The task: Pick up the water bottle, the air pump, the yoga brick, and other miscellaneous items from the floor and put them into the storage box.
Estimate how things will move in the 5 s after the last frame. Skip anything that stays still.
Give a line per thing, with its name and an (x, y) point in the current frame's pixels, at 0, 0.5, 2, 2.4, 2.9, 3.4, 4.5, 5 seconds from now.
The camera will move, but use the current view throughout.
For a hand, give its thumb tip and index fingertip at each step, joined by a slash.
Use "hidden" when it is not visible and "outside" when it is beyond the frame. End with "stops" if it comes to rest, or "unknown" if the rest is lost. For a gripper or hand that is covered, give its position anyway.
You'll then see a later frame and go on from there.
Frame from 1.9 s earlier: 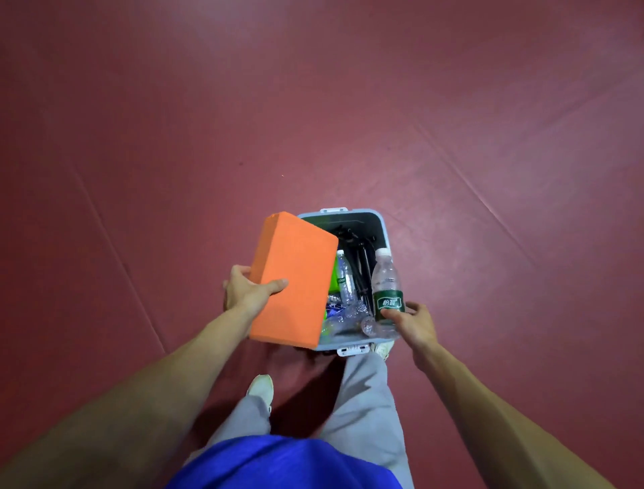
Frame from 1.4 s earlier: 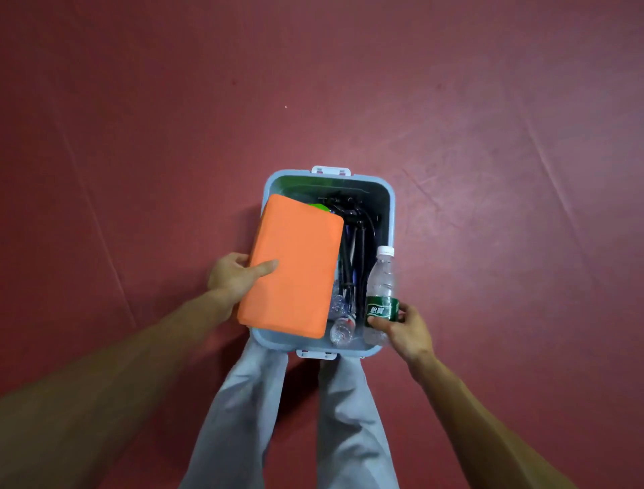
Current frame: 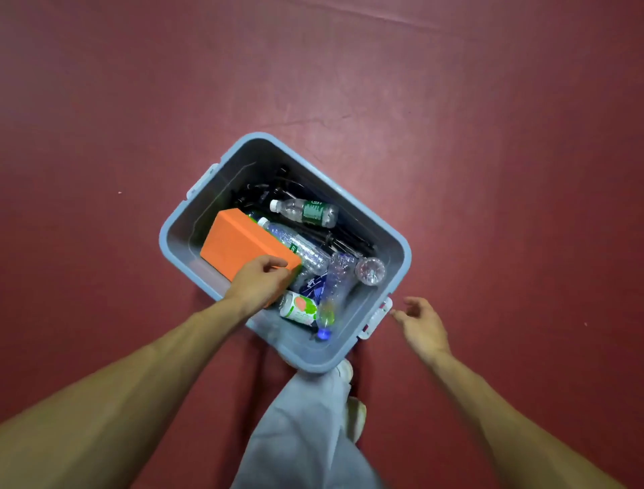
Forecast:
yellow tape measure: hidden outside outside outside outside outside (396, 457) (333, 321)
left hand: (288, 271)/(290, 265) (222, 293)/(229, 287) outside outside outside outside outside/(260, 485) (277, 295)/(286, 293)
right hand: (392, 312)/(402, 301) (332, 366)/(349, 359) outside outside outside outside outside/(408, 474) (324, 317)/(340, 313)

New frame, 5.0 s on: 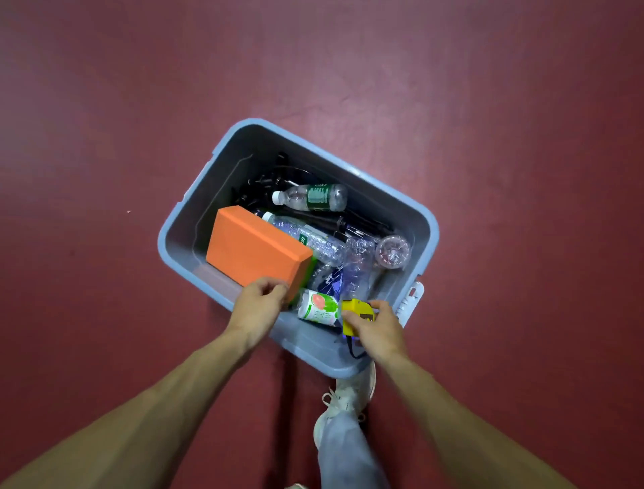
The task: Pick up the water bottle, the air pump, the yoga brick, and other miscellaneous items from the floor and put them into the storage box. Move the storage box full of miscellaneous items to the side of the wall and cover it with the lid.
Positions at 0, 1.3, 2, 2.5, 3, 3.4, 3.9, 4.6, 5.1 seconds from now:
orange yoga brick: (259, 253) (259, 253) (226, 256) outside hidden hidden hidden hidden hidden
small water bottle with green label: (312, 198) (312, 198) (285, 183) outside hidden hidden hidden hidden hidden
yellow tape measure: (356, 316) (317, 269) (300, 274) outside hidden hidden hidden hidden hidden
gray-blue plastic storage box: (299, 245) (328, 242) (311, 235) (199, 63) outside outside outside outside outside
left hand: (283, 287)/(292, 284) (183, 223)/(163, 206) (146, 199)/(135, 212) unknown
right hand: (343, 310)/(363, 304) (340, 339)/(382, 349) (372, 340)/(390, 337) unknown

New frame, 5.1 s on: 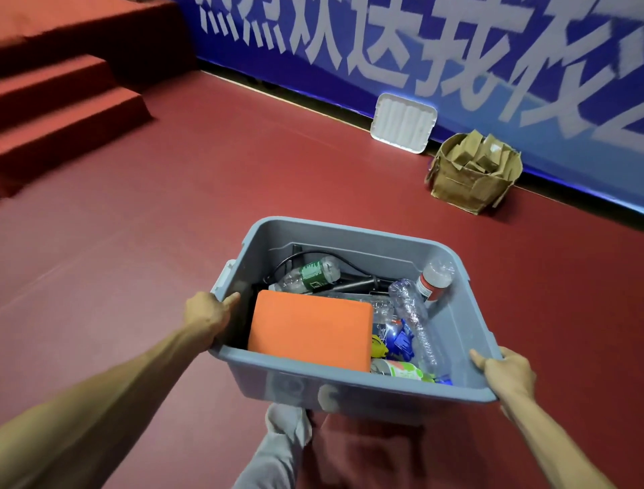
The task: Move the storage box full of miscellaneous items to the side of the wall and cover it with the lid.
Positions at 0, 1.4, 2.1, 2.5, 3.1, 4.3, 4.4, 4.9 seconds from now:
orange yoga brick: (311, 332) (361, 97) (382, 102) (375, 125) (370, 139) stops
small water bottle with green label: (307, 276) (359, 85) (385, 92) (379, 116) (374, 128) (374, 128) (374, 128) hidden
yellow tape measure: (377, 347) (388, 109) (402, 110) (393, 132) (388, 145) stops
gray-blue plastic storage box: (352, 314) (374, 117) (393, 120) (386, 140) (381, 152) (377, 156) stops
left hand: (239, 293)/(221, 317) (337, 71)/(329, 80) (366, 79)/(359, 84) (361, 106)/(355, 110) (358, 119)/(356, 122) (388, 103)/(387, 105) (386, 102)/(384, 104) (378, 96)/(377, 97)
right hand: (470, 355)/(477, 356) (426, 95)/(429, 99) (430, 104)/(431, 108) (416, 128)/(418, 132) (403, 141)/(408, 146) (406, 108)/(406, 109) (405, 108)/(405, 107) (397, 104)/(397, 103)

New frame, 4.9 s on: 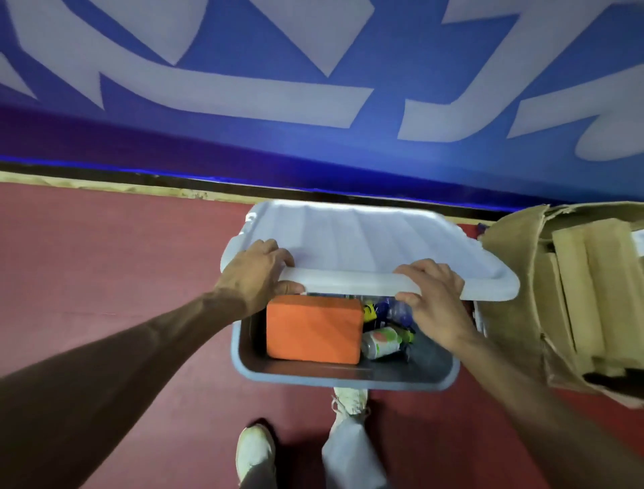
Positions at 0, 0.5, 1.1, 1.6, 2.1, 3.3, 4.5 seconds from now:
white plastic box lid: (366, 250) (350, 287) (356, 291) (371, 297) (368, 297) (320, 296) (321, 293)
left hand: (305, 287)/(294, 262) (284, 380)/(280, 362) (247, 308)/(235, 301) (256, 301)/(237, 293) (252, 298)/(238, 270) (381, 337)/(392, 288) (381, 337)/(393, 289)
right hand: (398, 289)/(391, 271) (373, 389)/(364, 380) (316, 317)/(308, 290) (302, 315)/(288, 289) (301, 315)/(294, 289) (442, 301)/(461, 293) (446, 305)/(451, 298)

